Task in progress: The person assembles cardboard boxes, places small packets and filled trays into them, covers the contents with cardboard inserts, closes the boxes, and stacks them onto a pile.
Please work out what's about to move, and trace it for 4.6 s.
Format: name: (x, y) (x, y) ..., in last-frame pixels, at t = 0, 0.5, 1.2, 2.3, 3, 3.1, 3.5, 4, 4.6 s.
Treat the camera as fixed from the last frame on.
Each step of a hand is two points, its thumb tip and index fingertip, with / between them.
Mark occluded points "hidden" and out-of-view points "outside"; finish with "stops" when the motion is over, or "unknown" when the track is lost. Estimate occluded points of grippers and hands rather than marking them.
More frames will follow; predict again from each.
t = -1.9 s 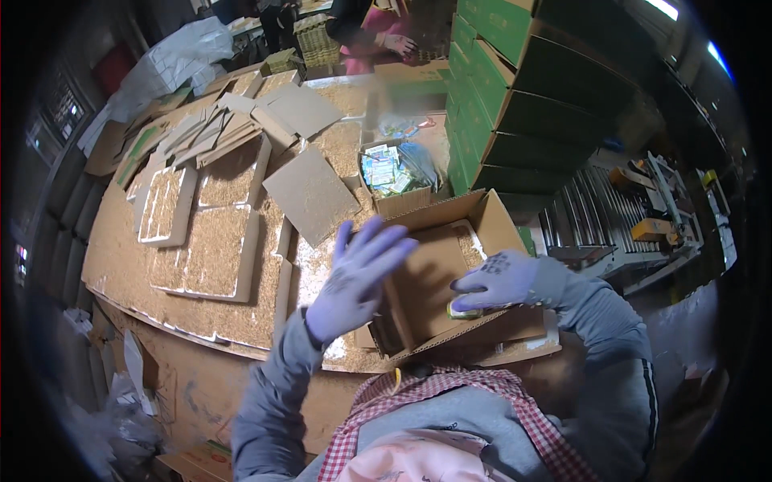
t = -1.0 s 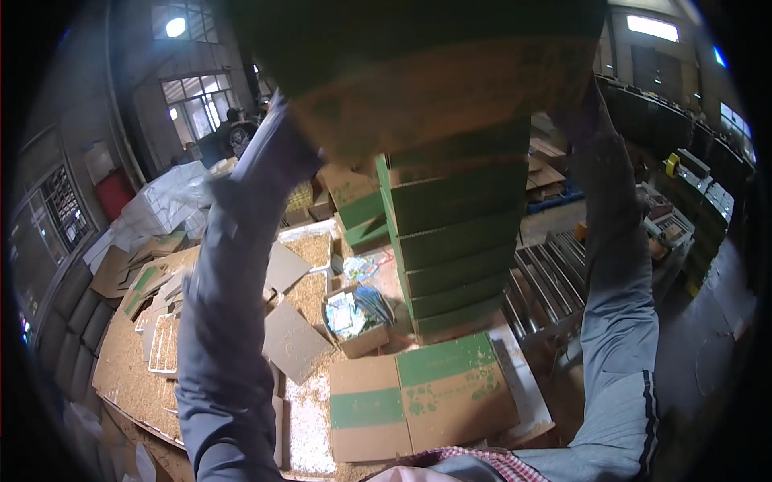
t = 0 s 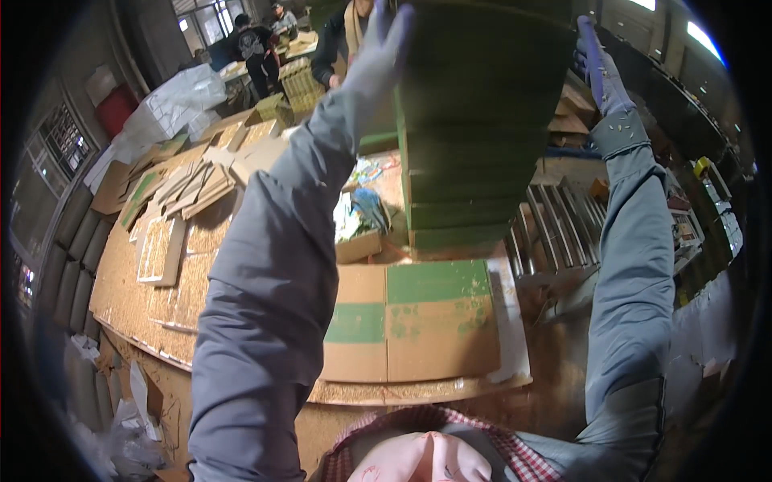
green and brown cardboard box: (482, 30) (489, 8) stops
green and brown cardboard box: (408, 319) (381, 315) (310, 342) (312, 297) (295, 314) (307, 310) (333, 290) (332, 307) (332, 321)
foam tray filled with husks: (209, 282) (209, 282) (209, 282) (209, 282) (216, 307) (217, 296) (216, 204) (314, 310) (313, 321)
left hand: (414, 46)/(403, 16) (318, 354)/(296, 339) (272, 371)/(281, 322) (221, 288)/(221, 264) (247, 317)/(245, 288) (252, 315)/(246, 282) (249, 281)/(250, 273) (243, 303)/(240, 284) (279, 227)/(277, 211)
right hand: (592, 33)/(581, 37) (477, 313)/(476, 302) (266, 254)/(284, 217) (399, 301)/(394, 276) (228, 275)/(237, 275) (227, 261)/(230, 261) (234, 180)/(265, 146) (350, 320)/(360, 307) (353, 226)/(357, 222)

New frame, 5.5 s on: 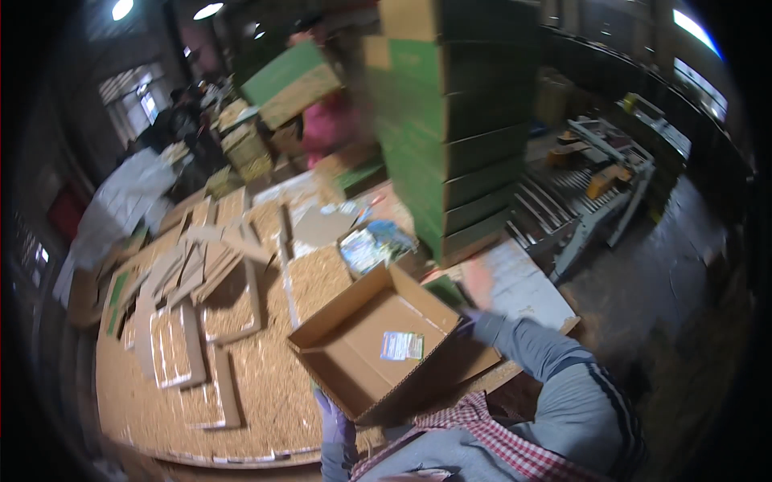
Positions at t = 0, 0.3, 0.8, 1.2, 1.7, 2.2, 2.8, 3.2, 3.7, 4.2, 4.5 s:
green and brown cardboard box: (376, 343) (346, 245) outside outside (463, 3) stops
green and brown cardboard box: (464, 355) (464, 355) (464, 355) (464, 355) (464, 355) (398, 348) (384, 311) (347, 335) (374, 339) (364, 347) (357, 353)
foam tray filled with husks: (320, 280) (320, 280) (320, 280) (320, 280) (320, 280) (320, 280) (320, 280) (320, 280) (320, 280) (356, 265) (328, 265)
cardboard insert sheet: (376, 352) (368, 233) hidden hidden hidden hidden hidden hidden hidden hidden hidden
small colorful packet: (402, 346) (381, 246) hidden hidden hidden hidden hidden hidden hidden hidden hidden
left hand: (343, 398)/(325, 384) (317, 360)/(320, 348) outside outside (468, 95)/(421, 74) (311, 352)/(294, 329) (425, 365)/(417, 363) (334, 312)/(318, 287) (307, 359)/(282, 334) (326, 383)/(320, 355) (319, 384)/(287, 364)
right hand: (444, 300)/(434, 300) (487, 258)/(466, 213) outside outside (544, 44)/(555, 37) (416, 385)/(388, 375) (407, 257)/(397, 227) (386, 333)/(397, 317) (465, 325)/(457, 313) (385, 281)/(377, 271) (344, 255)/(341, 246)

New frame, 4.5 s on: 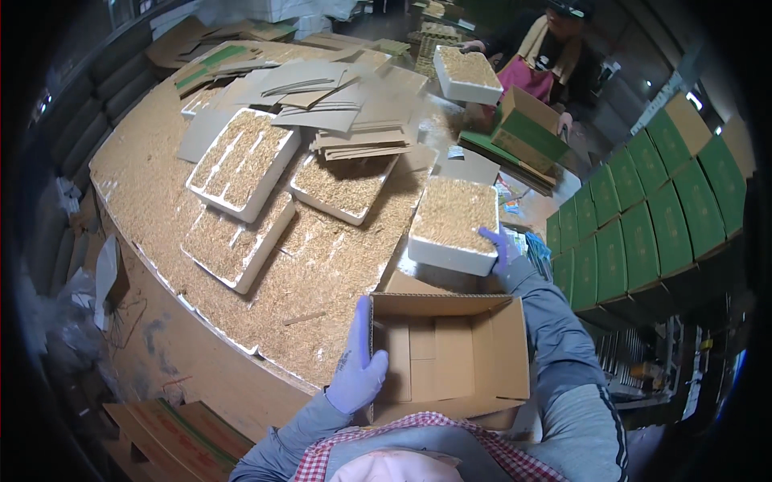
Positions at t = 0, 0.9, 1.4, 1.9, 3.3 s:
foam tray filled with husks: (456, 223) (433, 354) (428, 354) (428, 354) hidden
cardboard insert sheet: hidden hidden (374, 138) (364, 111) hidden
left hand: (384, 356)/(362, 304) (377, 323)/(367, 293) (359, 165)/(349, 140) (331, 140)/(335, 128) unknown
right hand: (481, 233)/(480, 218) (463, 331)/(448, 306) (500, 268)/(504, 260) (510, 262)/(510, 256) unknown

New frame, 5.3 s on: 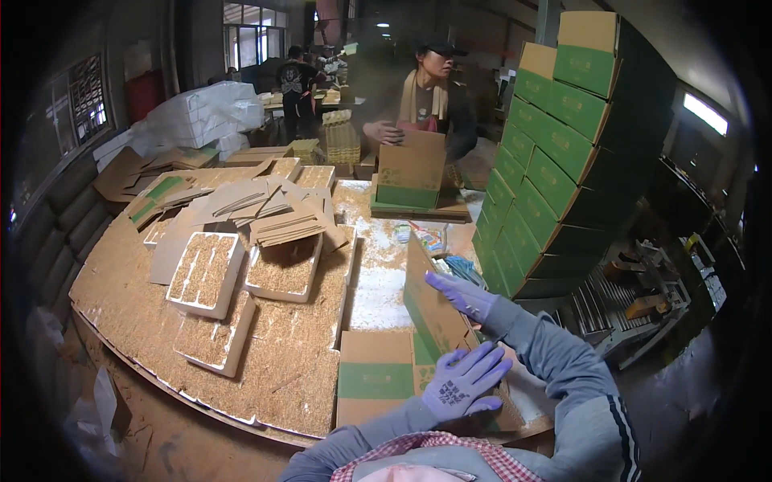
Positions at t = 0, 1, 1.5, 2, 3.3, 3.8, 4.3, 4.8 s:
green and brown cardboard box: (452, 331) (435, 374) (407, 366) (402, 372) (413, 380) (415, 381) (415, 381) (405, 374)
foam tray filled with husks: (283, 268) (283, 268) (283, 268) (281, 272) (405, 388) stops
cardboard insert sheet: hidden hidden hidden hidden (292, 253) (298, 247) (327, 233) (400, 373)
small colorful packet: hidden hidden hidden hidden hidden (450, 290) (458, 278) (396, 374)
left hand: (502, 401)/(508, 365) (389, 381)/(386, 348) (357, 364)/(325, 335) (375, 367)/(342, 339) (345, 347)/(340, 335) (297, 267)/(302, 245) (303, 253)/(310, 234) (359, 389)/(373, 388)
right hand: (426, 280)/(422, 271) (453, 346)/(468, 321) (444, 298)/(439, 281) (305, 275)/(316, 254) (422, 355)/(410, 343) (453, 297)/(452, 283) (471, 281)/(467, 275) (412, 398)/(400, 377)

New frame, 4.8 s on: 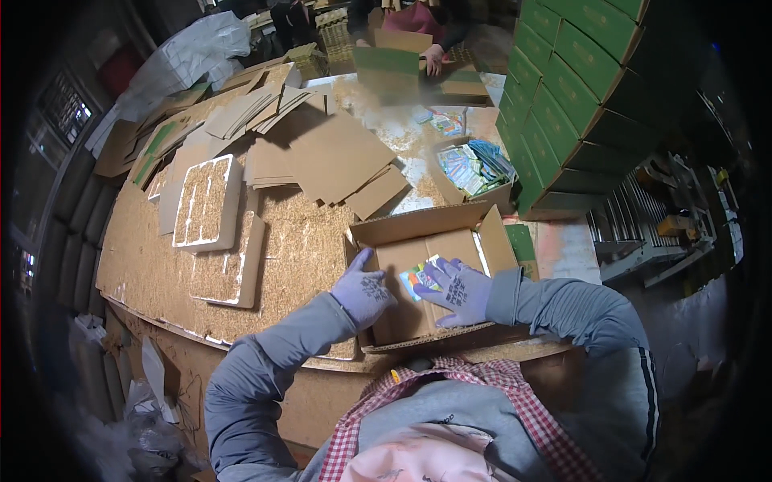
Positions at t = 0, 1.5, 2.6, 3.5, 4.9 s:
green and brown cardboard box: (521, 247) (521, 247) (464, 279) (436, 255) (420, 289)

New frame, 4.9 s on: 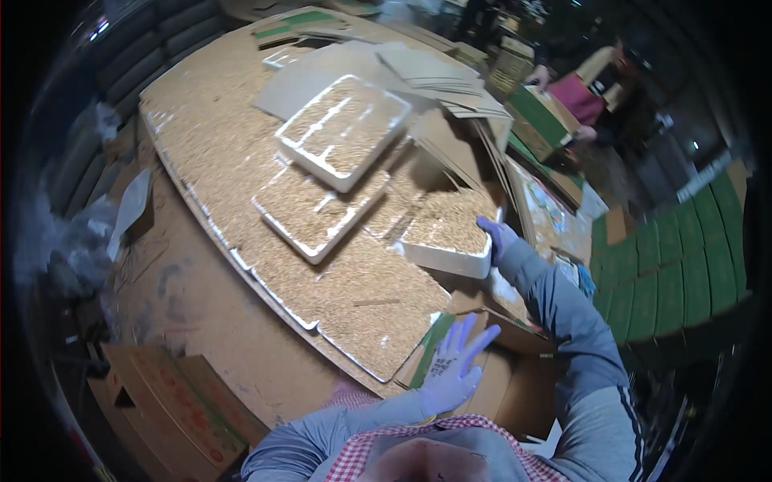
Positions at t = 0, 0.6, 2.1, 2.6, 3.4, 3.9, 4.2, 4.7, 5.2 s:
green and brown cardboard box: (495, 368) (500, 380) (558, 366) (530, 395) (582, 415) (599, 399) stops
green and brown cardboard box: (530, 396) (530, 396) (530, 396) (530, 396) (530, 396) (499, 376) (558, 321) (540, 317) (492, 351)
foam tray filled with husks: (449, 231) (598, 360) (552, 364) hidden hidden hidden hidden hidden hidden
cardboard insert sheet: hidden hidden (574, 235) (516, 376) (582, 410) (595, 398) stops
small colorful packet: hidden hidden (558, 282) (483, 380) (577, 425) (591, 395) stops
left hand: (479, 371)/(488, 325) (481, 331)/(465, 310) (510, 285)/(554, 255) (502, 385)/(511, 342) (565, 397)/(566, 381) (561, 354)/(564, 313) (552, 416)/(584, 391) (541, 329)/(538, 320) (444, 299)/(459, 289)
right hand: (476, 247)/(475, 224) (639, 344)/(619, 316) (565, 295)/(558, 283) (495, 408)/(504, 378) (593, 429)/(588, 429) (447, 404)/(462, 389) (535, 339)/(543, 338) (564, 372)/(554, 346) (552, 386)/(554, 368)

